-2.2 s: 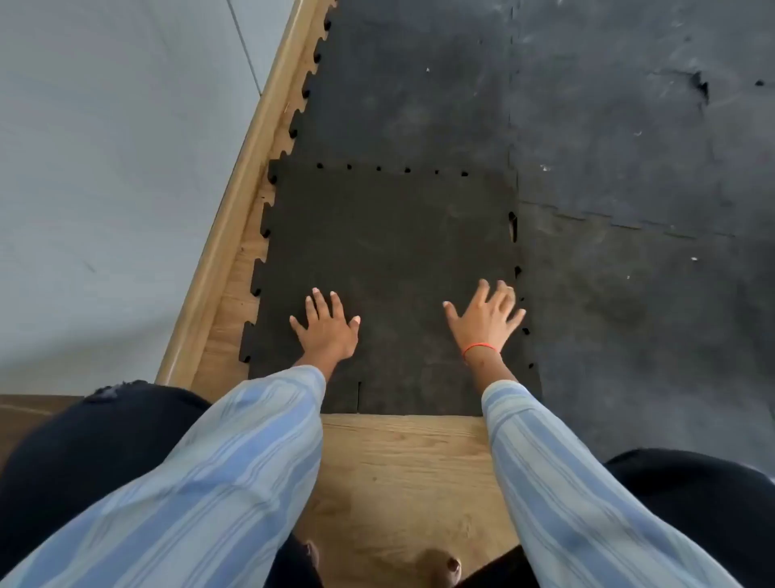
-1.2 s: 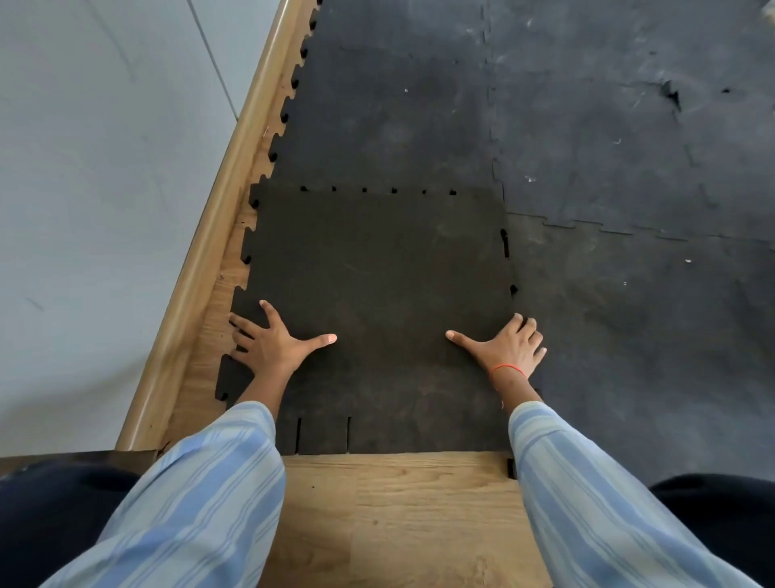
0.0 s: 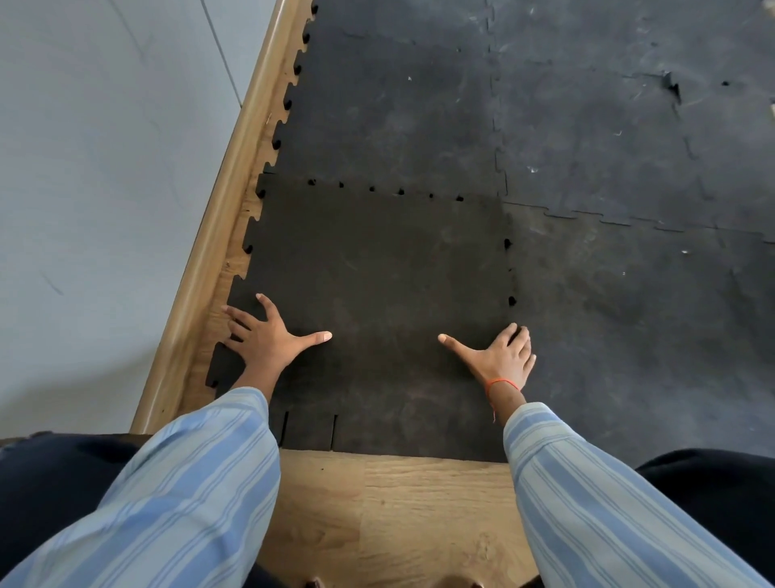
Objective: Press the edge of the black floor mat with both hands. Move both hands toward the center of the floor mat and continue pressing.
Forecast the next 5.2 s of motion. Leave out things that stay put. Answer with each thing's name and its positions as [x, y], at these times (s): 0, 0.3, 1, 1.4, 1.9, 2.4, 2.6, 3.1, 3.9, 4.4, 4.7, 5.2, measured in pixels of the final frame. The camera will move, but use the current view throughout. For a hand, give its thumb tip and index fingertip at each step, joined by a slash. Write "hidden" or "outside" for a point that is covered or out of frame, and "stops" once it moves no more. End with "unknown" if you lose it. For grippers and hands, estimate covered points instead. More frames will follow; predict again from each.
left hand: [329, 334]/[260, 294] [360, 335]/[289, 295] [405, 346]/[343, 299] [403, 350]/[343, 300] [401, 347]/[343, 298] [418, 368]/[379, 301] [422, 367]/[379, 303] [431, 366]/[388, 304] [432, 367]/[389, 304] [431, 367]/[388, 305] [435, 362]/[388, 303] [417, 330]/[394, 291]
right hand: [443, 337]/[517, 327] [447, 344]/[518, 334] [469, 354]/[535, 354] [464, 359]/[527, 350] [456, 346]/[527, 348] [462, 348]/[526, 341] [466, 353]/[506, 333] [471, 354]/[512, 333] [469, 344]/[521, 328] [483, 377]/[521, 361] [481, 367]/[511, 349] [469, 307]/[504, 287]

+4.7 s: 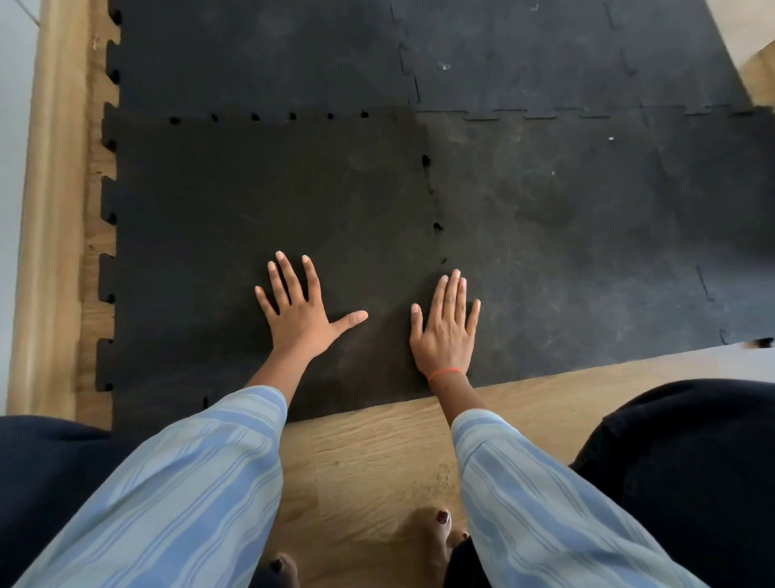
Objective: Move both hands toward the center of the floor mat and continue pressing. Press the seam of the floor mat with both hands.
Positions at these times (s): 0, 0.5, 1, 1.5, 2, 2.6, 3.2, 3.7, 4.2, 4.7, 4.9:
black interlocking floor mat tile: [279, 257] [278, 259] [289, 271] [285, 268] [294, 268] [294, 267] [294, 267] [292, 265] [295, 272] [289, 272] [287, 270]
left hand: [366, 311]/[302, 256] [341, 279]/[308, 241] [324, 241]/[298, 199] [321, 203]/[298, 162] [330, 189]/[309, 133] [275, 180]/[234, 129] [230, 170]/[186, 126] [227, 169]/[184, 122] [300, 182]/[264, 130] [338, 200]/[300, 146] [353, 202]/[317, 153]
right hand: [417, 305]/[447, 278] [396, 242]/[430, 213] [385, 209]/[410, 173] [374, 189]/[411, 154] [357, 155]/[387, 122] [334, 152]/[316, 118] [274, 198]/[272, 133] [263, 212]/[270, 133] [330, 186]/[361, 125] [354, 188]/[395, 145] [366, 189]/[400, 154]

